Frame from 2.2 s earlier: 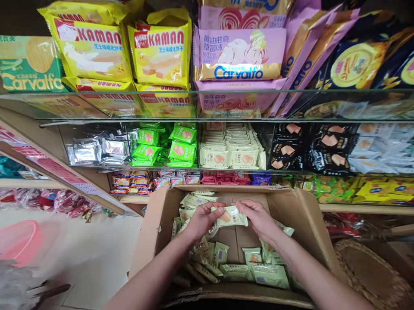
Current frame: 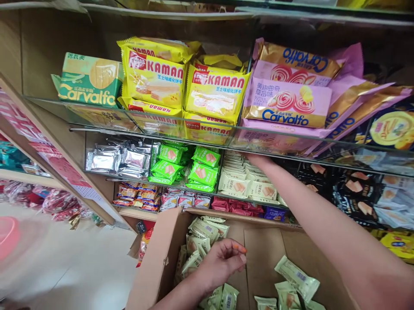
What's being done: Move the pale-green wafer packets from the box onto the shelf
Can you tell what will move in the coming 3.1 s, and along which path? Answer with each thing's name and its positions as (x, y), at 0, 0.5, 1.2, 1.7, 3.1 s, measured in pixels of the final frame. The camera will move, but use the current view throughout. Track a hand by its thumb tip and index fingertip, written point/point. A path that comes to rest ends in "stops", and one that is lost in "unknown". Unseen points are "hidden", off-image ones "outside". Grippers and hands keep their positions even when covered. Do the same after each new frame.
pale-green wafer packet: hidden hidden hidden (226, 244) (246, 244)
left hand: (252, 259)/(248, 255) (247, 264)/(247, 261) (218, 241)/(221, 228) (221, 261)/(221, 237) (247, 256)/(236, 231)

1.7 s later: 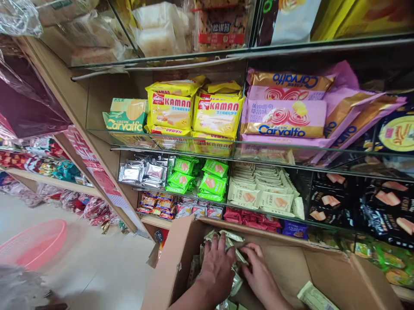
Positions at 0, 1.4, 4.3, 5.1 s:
pale-green wafer packet: (239, 256) (257, 255) hidden hidden
left hand: (233, 274)/(234, 248) (257, 267)/(247, 242) (252, 272)/(258, 274) (229, 260)/(235, 246)
right hand: (247, 264)/(238, 253) (268, 264)/(266, 263) unknown

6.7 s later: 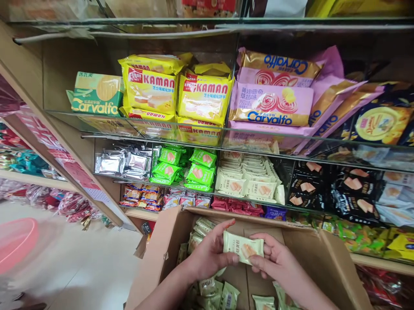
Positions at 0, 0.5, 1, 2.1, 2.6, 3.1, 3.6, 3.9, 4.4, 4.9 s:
pale-green wafer packet: (243, 247) (258, 188) hidden hidden hidden hidden hidden hidden hidden hidden
pale-green wafer packet: hidden hidden hidden hidden hidden (227, 269) (234, 247) (232, 245) (230, 240) (235, 244)
left hand: (241, 263)/(236, 223) (234, 255)/(230, 226) (235, 265)/(236, 241) (216, 251)/(215, 231) (220, 253)/(217, 231) (219, 253)/(217, 232) (234, 237)/(234, 233) (228, 231)/(229, 236) (222, 226)/(219, 234) (228, 232)/(224, 236)
right hand: (249, 257)/(249, 242) (262, 181)/(263, 174) (229, 152)/(231, 146) (219, 259)/(215, 249) (220, 263)/(216, 257) (231, 269)/(230, 265) (237, 251)/(234, 247) (236, 246)/(235, 241) (234, 250)/(236, 244) (243, 267)/(237, 243)

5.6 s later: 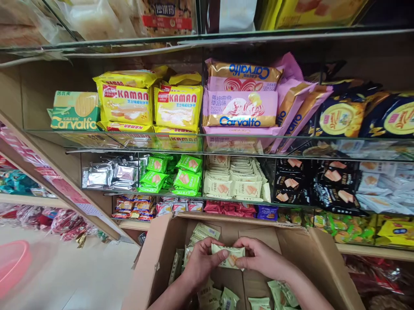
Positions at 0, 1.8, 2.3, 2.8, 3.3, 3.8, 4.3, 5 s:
pale-green wafer packet: (278, 271) (278, 271) (278, 271) (278, 271) (256, 269) (236, 267) (233, 262) (232, 246)
left hand: (229, 251)/(225, 250) (241, 286)/(244, 283) (239, 289)/(243, 284) (235, 284)/(241, 283) (239, 286)/(242, 283) (239, 262)/(236, 248) (235, 257)/(235, 247) (231, 255)/(228, 232)

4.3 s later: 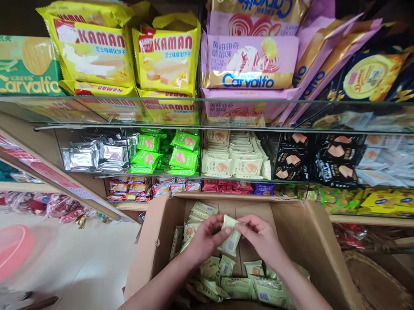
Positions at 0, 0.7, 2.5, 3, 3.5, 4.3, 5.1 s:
pale-green wafer packet: (230, 236) (229, 222) hidden hidden hidden hidden hidden
pale-green wafer packet: (236, 288) (236, 288) (236, 288) (236, 288) (235, 271) (233, 243) (228, 231)
left hand: (232, 231)/(232, 222) (228, 230)/(225, 209) (238, 248)/(233, 244) (220, 238)/(227, 237) (226, 241)/(231, 243) (234, 233)/(233, 229) (228, 233)/(219, 205)
right hand: (236, 224)/(235, 226) (241, 219)/(240, 218) (239, 120)/(239, 113) (238, 230)/(229, 231) (239, 296)/(229, 294) (233, 231)/(234, 230) (238, 233)/(239, 213)

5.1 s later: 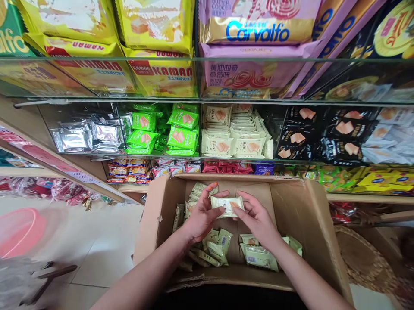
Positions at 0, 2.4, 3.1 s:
left hand: (227, 208)/(218, 183) (236, 231)/(232, 227) (236, 228)/(232, 225)
right hand: (236, 208)/(237, 191) (244, 112)/(245, 108) (254, 255)/(243, 245)

